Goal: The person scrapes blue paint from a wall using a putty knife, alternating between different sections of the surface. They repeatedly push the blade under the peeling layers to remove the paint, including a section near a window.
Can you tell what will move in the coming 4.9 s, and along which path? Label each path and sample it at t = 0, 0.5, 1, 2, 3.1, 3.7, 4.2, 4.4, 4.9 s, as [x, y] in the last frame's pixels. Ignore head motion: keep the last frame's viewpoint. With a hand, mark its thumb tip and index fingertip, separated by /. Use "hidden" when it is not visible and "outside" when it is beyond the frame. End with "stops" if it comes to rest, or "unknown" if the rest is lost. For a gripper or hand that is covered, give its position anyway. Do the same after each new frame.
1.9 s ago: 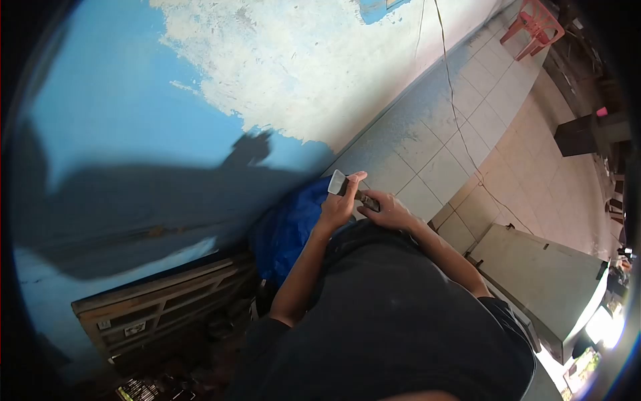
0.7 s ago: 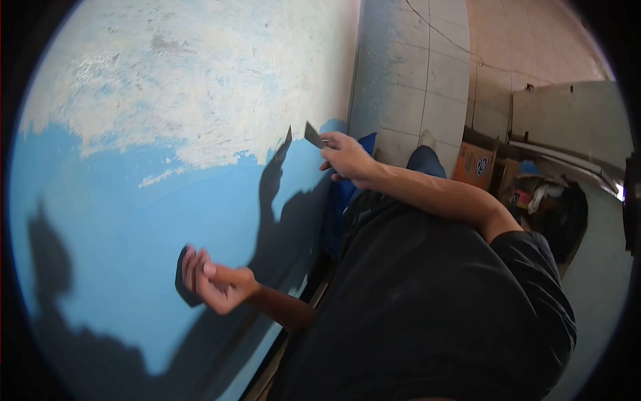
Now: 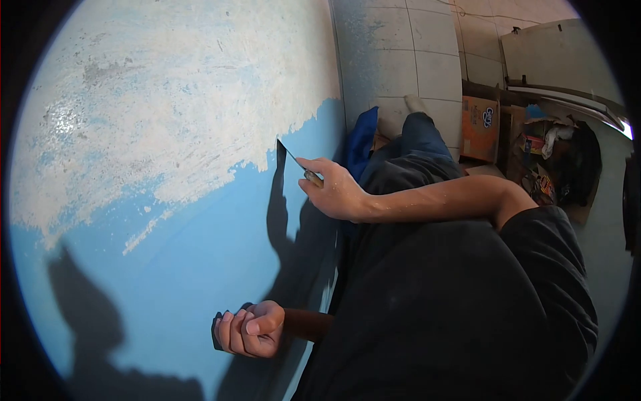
metal putty knife: [302, 166] [303, 164] [304, 163] [301, 163] [296, 175] [310, 164] [301, 168] [300, 188] [297, 186]
left hand: [246, 330]/[244, 320] [243, 328]/[246, 314] [238, 316]/[243, 306] [233, 312]/[241, 302] [225, 304]/[241, 298] [225, 304]/[240, 297] [228, 304]/[243, 298] [229, 304]/[243, 297] [233, 307]/[246, 300]
right hand: [304, 177]/[302, 155] [304, 174]/[301, 160] [304, 167]/[300, 154] [298, 179]/[300, 160] [297, 183]/[290, 169] [316, 184]/[311, 163] [304, 193]/[297, 158] [308, 216]/[295, 176] [309, 209]/[289, 172]

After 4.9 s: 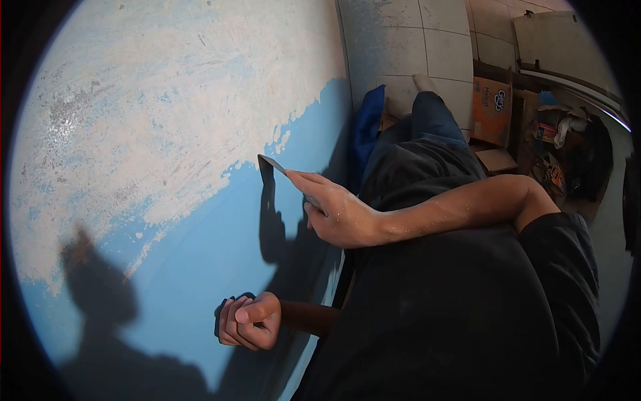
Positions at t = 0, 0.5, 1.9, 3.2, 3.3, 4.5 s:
metal putty knife: [296, 184] [306, 173] [303, 172] [303, 161] [306, 155] [312, 134]
right hand: [310, 208]/[288, 170] [315, 191]/[311, 167] [305, 195]/[299, 160] [307, 172]/[300, 148] [309, 167]/[303, 144] [314, 154]/[313, 141]

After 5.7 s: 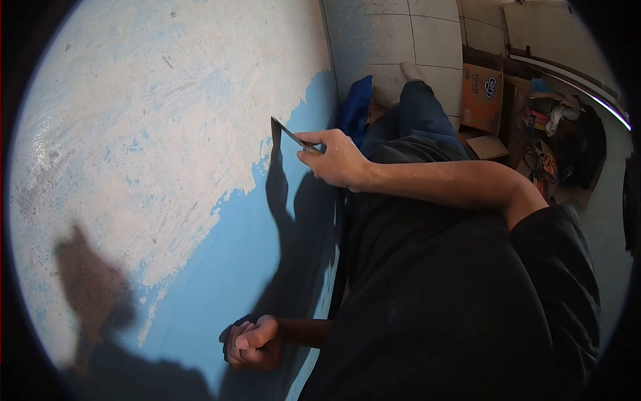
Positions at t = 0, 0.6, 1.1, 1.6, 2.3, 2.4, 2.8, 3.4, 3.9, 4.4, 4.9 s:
metal putty knife: [299, 141] [301, 152] [300, 162] [302, 151] [302, 144] [300, 153] [300, 152] [300, 151] [301, 139] [303, 137] [302, 127]
right hand: [302, 158]/[297, 142] [305, 165]/[300, 151] [303, 174]/[297, 157] [303, 163]/[297, 145] [301, 154]/[296, 139] [302, 166]/[296, 148] [301, 161]/[297, 143] [302, 159]/[298, 143] [302, 147]/[298, 132] [304, 144]/[301, 132] [303, 132]/[302, 124]

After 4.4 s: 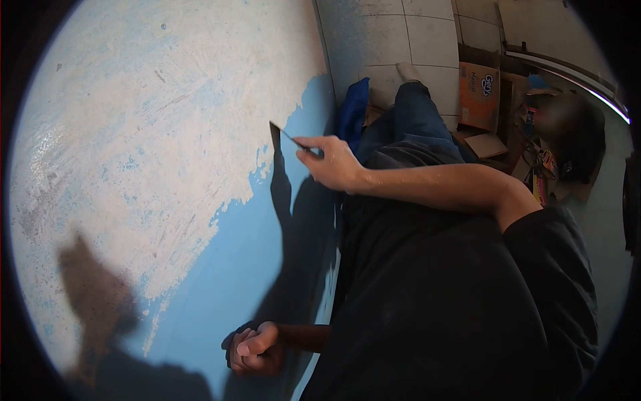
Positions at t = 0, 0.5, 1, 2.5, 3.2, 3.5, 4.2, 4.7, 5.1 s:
metal putty knife: [298, 144] [297, 134] [289, 163] [288, 169] [284, 163] [287, 159] [338, 188] [362, 184] [397, 194]
left hand: [236, 354]/[251, 338] [237, 354]/[251, 338] [238, 355]/[253, 337] [239, 353]/[252, 337] [242, 356]/[253, 337] [237, 356]/[249, 339] [309, 184]/[326, 168] [335, 176]/[346, 164] [372, 188]/[381, 177]
right hand: [300, 151]/[296, 139] [298, 139]/[297, 131] [292, 175]/[289, 159] [289, 177]/[282, 160] [287, 173]/[281, 153] [292, 171]/[283, 147] [380, 261]/[330, 256] unknown

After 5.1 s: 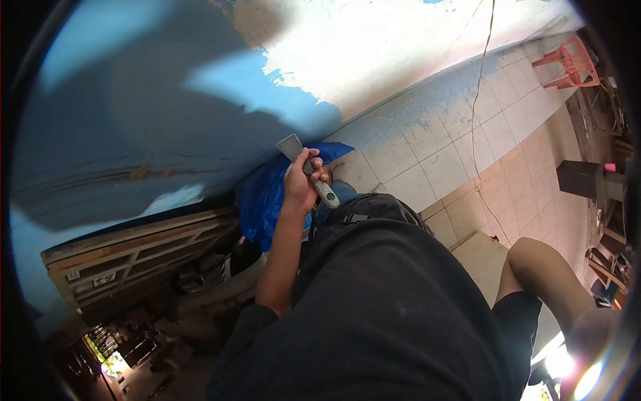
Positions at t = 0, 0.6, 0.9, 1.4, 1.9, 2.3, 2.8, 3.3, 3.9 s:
metal putty knife: [309, 169] [315, 183] [308, 168] [311, 129] [294, 124] [280, 102] [271, 122] stops
left hand: [305, 149]/[315, 152] [310, 163]/[321, 165] [303, 148]/[317, 151] [310, 117]/[330, 117] [272, 115]/[273, 108] [196, 103]/[208, 94] [274, 102]/[290, 112] stops

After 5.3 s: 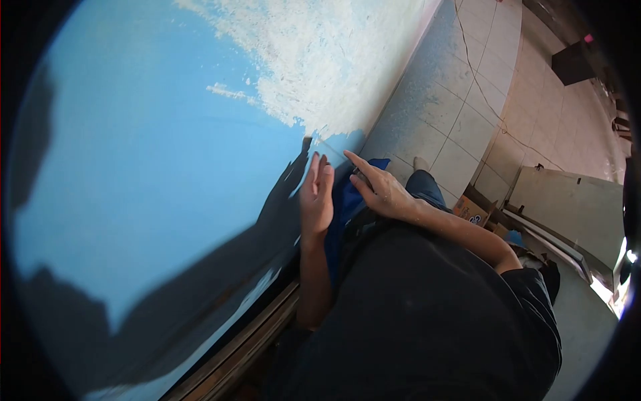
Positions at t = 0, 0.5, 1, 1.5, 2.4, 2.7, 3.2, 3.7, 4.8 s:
metal putty knife: [344, 159] [341, 161] [348, 155] [332, 158] [332, 161] [333, 156] [335, 157] [336, 155] [338, 146]
left hand: [323, 165]/[320, 154] [233, 234]/[238, 215] [213, 281]/[206, 268] [213, 279]/[207, 266] [213, 273]/[208, 262] [212, 273]/[209, 262] [209, 270]/[207, 260] stops
right hand: [355, 182]/[349, 151] [344, 175]/[340, 150] [347, 167]/[348, 146] [333, 172]/[333, 153] [333, 171]/[334, 159] [333, 164]/[336, 154] [333, 165]/[336, 156] [334, 164]/[338, 155] [335, 160]/[338, 152]

